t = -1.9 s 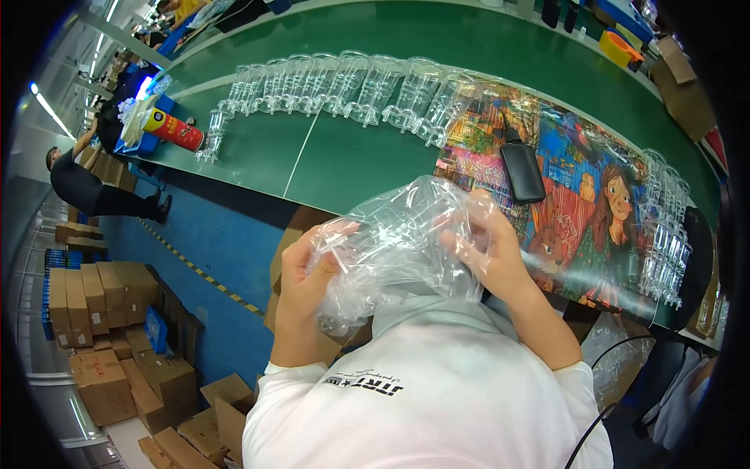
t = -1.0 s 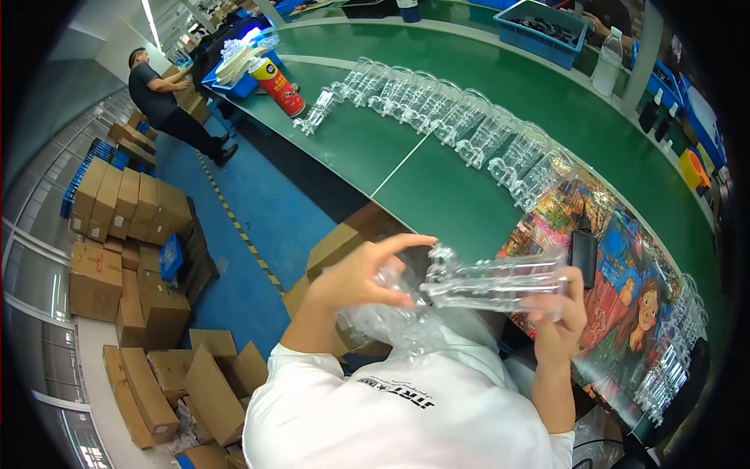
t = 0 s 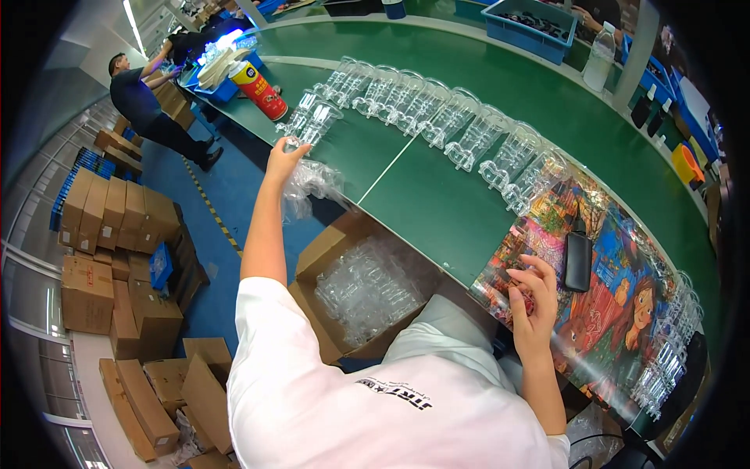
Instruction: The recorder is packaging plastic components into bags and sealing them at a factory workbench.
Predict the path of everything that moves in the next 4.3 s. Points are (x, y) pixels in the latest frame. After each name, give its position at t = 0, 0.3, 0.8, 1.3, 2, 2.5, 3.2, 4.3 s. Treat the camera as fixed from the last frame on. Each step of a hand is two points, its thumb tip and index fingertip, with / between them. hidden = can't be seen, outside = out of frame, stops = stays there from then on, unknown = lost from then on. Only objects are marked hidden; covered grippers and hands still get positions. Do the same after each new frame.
clear plastic tube component: hidden hidden hidden hidden hidden (352, 309) (395, 287) (465, 254)
bunch of clear plastic bags: (312, 188) (312, 182) (305, 188) (335, 313) (356, 316) (338, 322) (331, 285) (349, 273)
left hand: (308, 147)/(298, 140) (309, 142)/(294, 133) (297, 150)/(280, 149) (323, 297)/(321, 297) (376, 308)/(376, 296) (358, 307)/(354, 301) (389, 307)/(394, 300) (440, 313)/(450, 299)
right hand: (511, 288)/(512, 274) (512, 287)/(510, 275) (513, 287)/(511, 277) (520, 285)/(518, 271) (537, 287)/(534, 275) (527, 290)/(524, 279) (425, 292)/(427, 286) (506, 259)/(493, 253)

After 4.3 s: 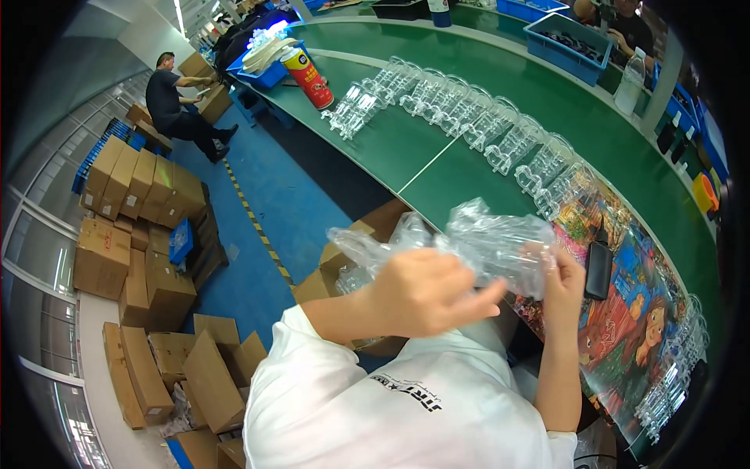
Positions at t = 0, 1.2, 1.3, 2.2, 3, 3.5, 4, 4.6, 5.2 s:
clear plastic tube component: (498, 249) (564, 237) (562, 235) (467, 241) (374, 130) stops
bunch of clear plastic bags: (393, 249) (417, 217) (427, 223) (421, 286) (367, 178) (350, 248) (380, 324) (381, 332) (375, 337)
left hand: (472, 298)/(485, 282) (387, 199)/(387, 199) (396, 204)/(398, 206) (428, 262)/(430, 221) (365, 153)/(349, 147) (352, 227)/(342, 231) (379, 316)/(378, 312) (400, 327)/(390, 317) (380, 334)/(375, 328)
right hand: (535, 257)/(523, 251) (584, 272)/(591, 258) (586, 272)/(592, 256) (516, 274)/(519, 243) (523, 287)/(523, 265) (524, 286)/(523, 266) (530, 290)/(528, 273) (541, 291)/(538, 278) (546, 291)/(543, 280)

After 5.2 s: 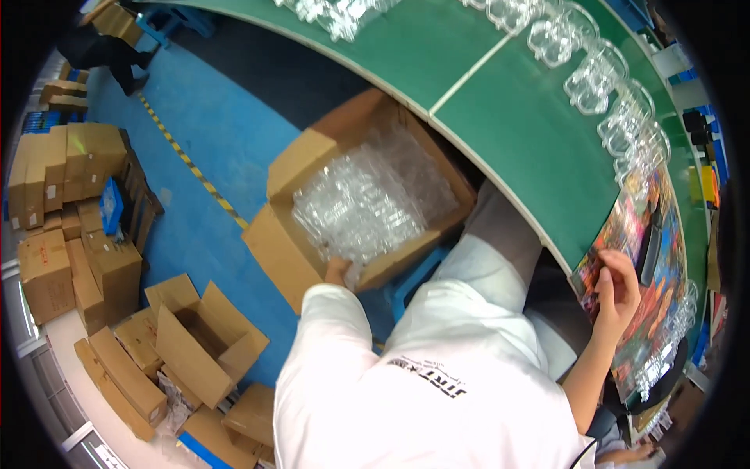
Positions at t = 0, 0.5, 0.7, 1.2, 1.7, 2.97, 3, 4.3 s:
clear plastic tube component: hidden hidden hidden (336, 244) (437, 246) (658, 272) (659, 273) (602, 296)
bunch of clear plastic bags: (348, 265) (348, 268) (346, 277) (334, 273) (354, 269) (532, 273) (534, 271) (445, 289)
left hand: (354, 261)/(345, 253) (342, 252)/(332, 250) (341, 252)/(333, 248) (333, 238)/(329, 237) (324, 215)/(341, 205) (519, 230)/(530, 236) (517, 232)/(533, 236) (511, 269)/(551, 218)

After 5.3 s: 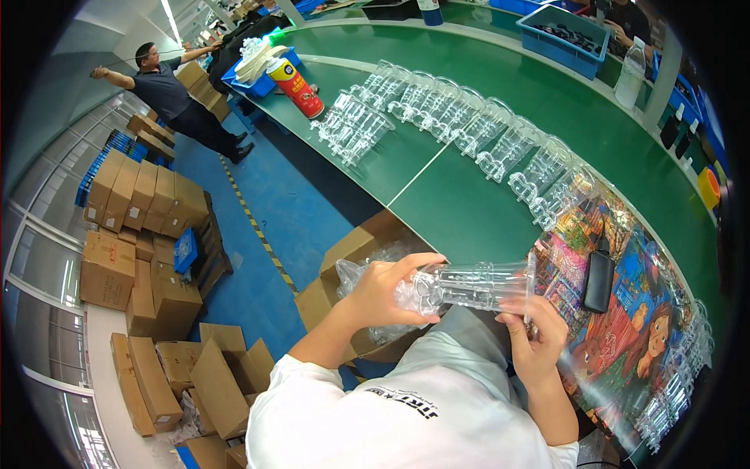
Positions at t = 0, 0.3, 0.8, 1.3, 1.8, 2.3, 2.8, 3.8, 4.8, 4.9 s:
clear plastic tube component: (473, 287) (455, 273) (383, 159) (388, 155) stops
clear plastic tube component: hidden hidden hidden hidden hidden hidden hidden (379, 284) (549, 331) (556, 324)
bunch of clear plastic bags: (373, 287) (387, 301) (364, 228) (360, 243) (388, 306) (355, 291) (358, 292) (356, 303) (476, 300) (491, 297)
left hand: (431, 316)/(437, 260) (419, 295)/(421, 249) (371, 185)/(357, 183) (372, 201)/(352, 196) (397, 294)/(401, 288) (400, 272)/(394, 270) (398, 275)/(391, 269) (382, 295)/(376, 279) (517, 341)/(558, 314) (524, 339)/(568, 313)
right hand: (508, 312)/(508, 308) (488, 306)/(489, 289) (510, 299)/(513, 276) (513, 299)/(513, 280) (513, 304)/(510, 288) (521, 324)/(515, 318) (523, 329)/(520, 328) (515, 314)/(510, 307) (575, 401)/(587, 382) (579, 403)/(589, 383)

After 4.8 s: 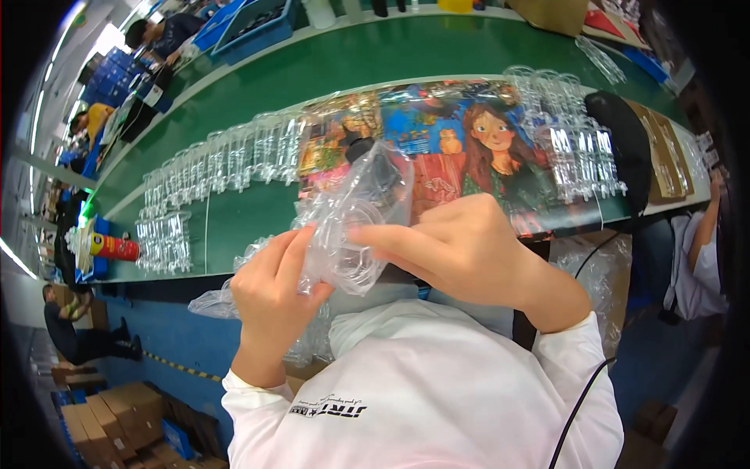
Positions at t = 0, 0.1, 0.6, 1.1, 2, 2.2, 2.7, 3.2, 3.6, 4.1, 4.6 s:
clear plastic tube component: (349, 240) (350, 231) (327, 218) (366, 194) (470, 155) stops
bunch of clear plastic bags: (240, 281) (239, 271) (245, 271) (298, 254) (290, 282) (327, 271) (490, 311) (553, 352) (574, 280) (536, 291) (560, 289)
left hand: (324, 274)/(311, 228) (326, 267)/(314, 220) (337, 251)/(311, 210) (331, 254)/(306, 202) (242, 252)/(230, 254) (316, 274)/(291, 285) (473, 327)/(501, 278) (434, 283)/(450, 253) (440, 284)/(454, 260) (434, 287)/(447, 269) (442, 286)/(454, 272)
right hand: (412, 265)/(386, 243) (428, 260)/(406, 239) (426, 263)/(413, 251) (409, 224)/(397, 208) (504, 141)/(515, 119) (475, 219)/(495, 147) (480, 303)/(464, 241) (552, 358)/(549, 345) (558, 289)/(578, 278) (516, 296)/(517, 291) (575, 278)/(582, 271)

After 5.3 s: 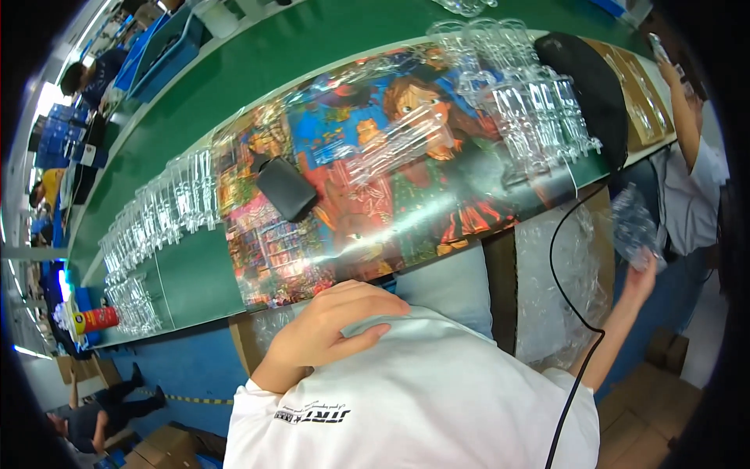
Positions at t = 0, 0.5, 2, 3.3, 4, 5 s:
single clear plastic bag: (634, 226) (310, 37) (243, 156) (327, 116) (335, 121) (345, 124)
left hand: (382, 327)/(399, 309) (346, 341)/(357, 324) (229, 222)/(246, 175) (261, 259)/(241, 227) (266, 256)/(250, 224) (268, 258)/(252, 228)
right hand: (650, 254)/(645, 248) (349, 56)/(351, 46) (301, 125)/(260, 109) (343, 98)/(318, 99) (335, 118)/(329, 109) (342, 113)/(333, 116)

